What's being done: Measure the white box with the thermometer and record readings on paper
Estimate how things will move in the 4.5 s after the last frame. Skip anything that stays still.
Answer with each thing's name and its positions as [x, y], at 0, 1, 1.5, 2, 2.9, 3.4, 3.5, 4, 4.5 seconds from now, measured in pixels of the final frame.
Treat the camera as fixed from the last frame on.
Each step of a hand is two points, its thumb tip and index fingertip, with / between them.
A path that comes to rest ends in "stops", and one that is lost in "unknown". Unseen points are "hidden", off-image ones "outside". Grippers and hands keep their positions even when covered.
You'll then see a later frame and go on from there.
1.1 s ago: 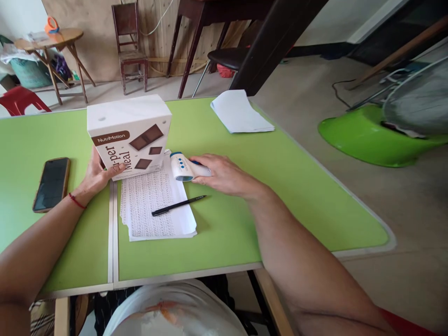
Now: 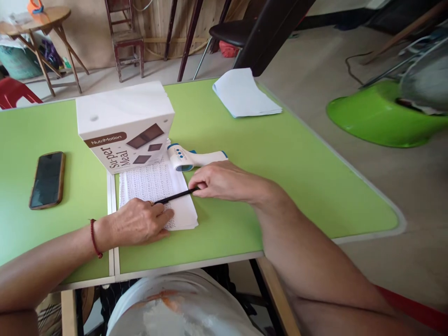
black pen: [177, 195] [222, 196] [218, 198] stops
right hand: [201, 190]/[198, 198] [188, 192]/[194, 197] [186, 195]/[192, 201] [187, 194]/[192, 200] stops

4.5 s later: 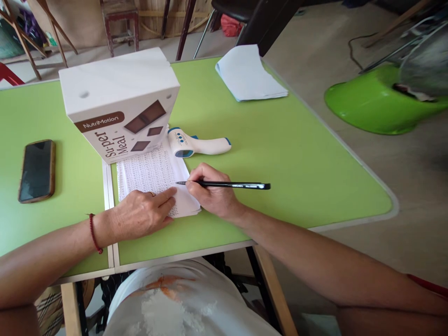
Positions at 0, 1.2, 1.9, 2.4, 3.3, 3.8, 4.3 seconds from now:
white NutriMotion Super Meal box: [120, 105] [120, 116] [133, 136] [138, 146] [142, 149] stops
white and blue infrared thermometer: [196, 145] [196, 145] [196, 145] [191, 141] [167, 188] stops
black pen: [223, 185] [177, 204] [177, 210] stops
left hand: [170, 216]/[169, 202] [114, 142]/[95, 118] [128, 172]/[118, 152] [132, 175]/[119, 148] [134, 177]/[125, 155] stops
right hand: [189, 182]/[195, 188] [191, 179]/[191, 188] [180, 199]/[171, 183] [195, 150]/[191, 141] [154, 195]/[157, 197] [150, 196]/[151, 192] [150, 197]/[151, 191]

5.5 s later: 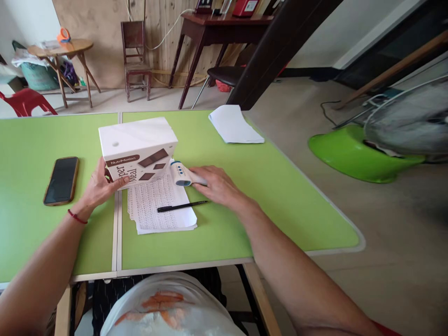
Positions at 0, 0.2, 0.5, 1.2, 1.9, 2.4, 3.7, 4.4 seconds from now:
black pen: [182, 205] [182, 205] [181, 207] [230, 198] [220, 206] [216, 205] [217, 206] [220, 204]
left hand: [131, 178]/[118, 157] [127, 178]/[97, 147] [164, 219]/[164, 214] [167, 227]/[168, 224] [173, 242]/[174, 220] [173, 240]/[173, 221] stops
right hand: [194, 182]/[186, 172] [198, 185]/[191, 179] [196, 204]/[193, 205] [192, 200]/[191, 198] [189, 201]/[192, 207] [187, 202]/[190, 207] [189, 202]/[192, 207] [190, 200]/[193, 206]

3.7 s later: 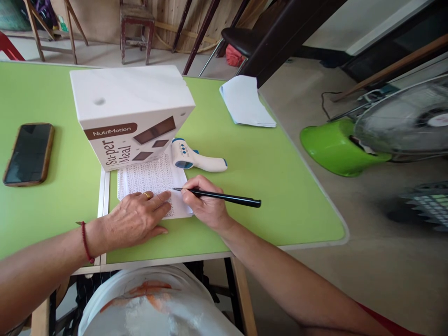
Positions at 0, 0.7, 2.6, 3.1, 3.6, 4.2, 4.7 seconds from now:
white NutriMotion Super Meal box: [132, 117] [132, 117] [132, 123] [133, 132] [146, 151] stops
white and blue infrared thermometer: [195, 159] [195, 159] [186, 159] [287, 146] [194, 185] [178, 178] [178, 177]
black pen: [218, 196] [221, 194] [183, 190] stops
left hand: [162, 228]/[165, 208] [161, 228]/[166, 208] [128, 161]/[108, 127] [122, 158]/[118, 138] [135, 169]/[131, 148] [135, 172]/[128, 147] [135, 174]/[125, 148]
right hand: [185, 190]/[188, 196] [187, 188]/[190, 194] [202, 169]/[196, 151] [238, 174]/[240, 155] [173, 194]/[168, 189] [158, 187]/[155, 177] [158, 188]/[155, 176]

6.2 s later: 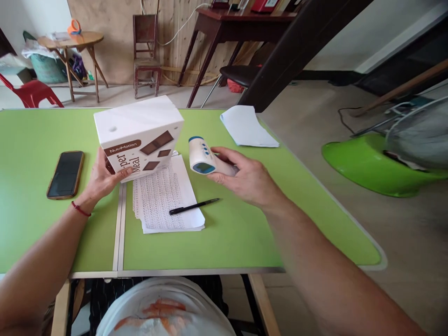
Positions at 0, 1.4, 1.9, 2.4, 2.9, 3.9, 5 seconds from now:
black pen: [195, 205] [243, 212] [227, 214] [224, 214] [225, 213] stops
left hand: [134, 171]/[119, 149] [172, 225]/[175, 218] stops
right hand: [203, 175]/[207, 155] [203, 202]/[203, 201] [193, 208]/[198, 212] [190, 208]/[196, 212] [193, 207]/[197, 213] [191, 208]/[199, 213] [192, 206]/[201, 212]

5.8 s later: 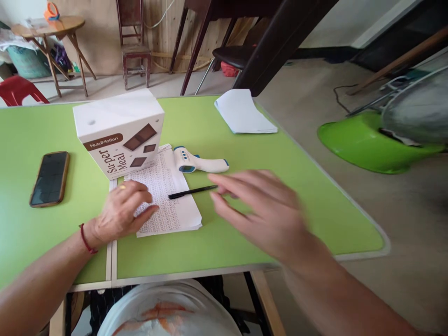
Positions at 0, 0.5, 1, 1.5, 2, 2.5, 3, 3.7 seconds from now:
white NutriMotion Super Meal box: [120, 133] [120, 133] [148, 159] [158, 165] [152, 165] stops
white and blue infrared thermometer: [197, 162] [197, 162] [197, 162] [222, 138] [186, 191] [184, 188] stops
left hand: [153, 205]/[149, 203] [123, 166]/[104, 144] [132, 178]/[123, 163] [141, 186]/[130, 163] [146, 189]/[138, 169] [145, 190]/[136, 168] [146, 190]/[139, 168] [143, 190]/[133, 168]

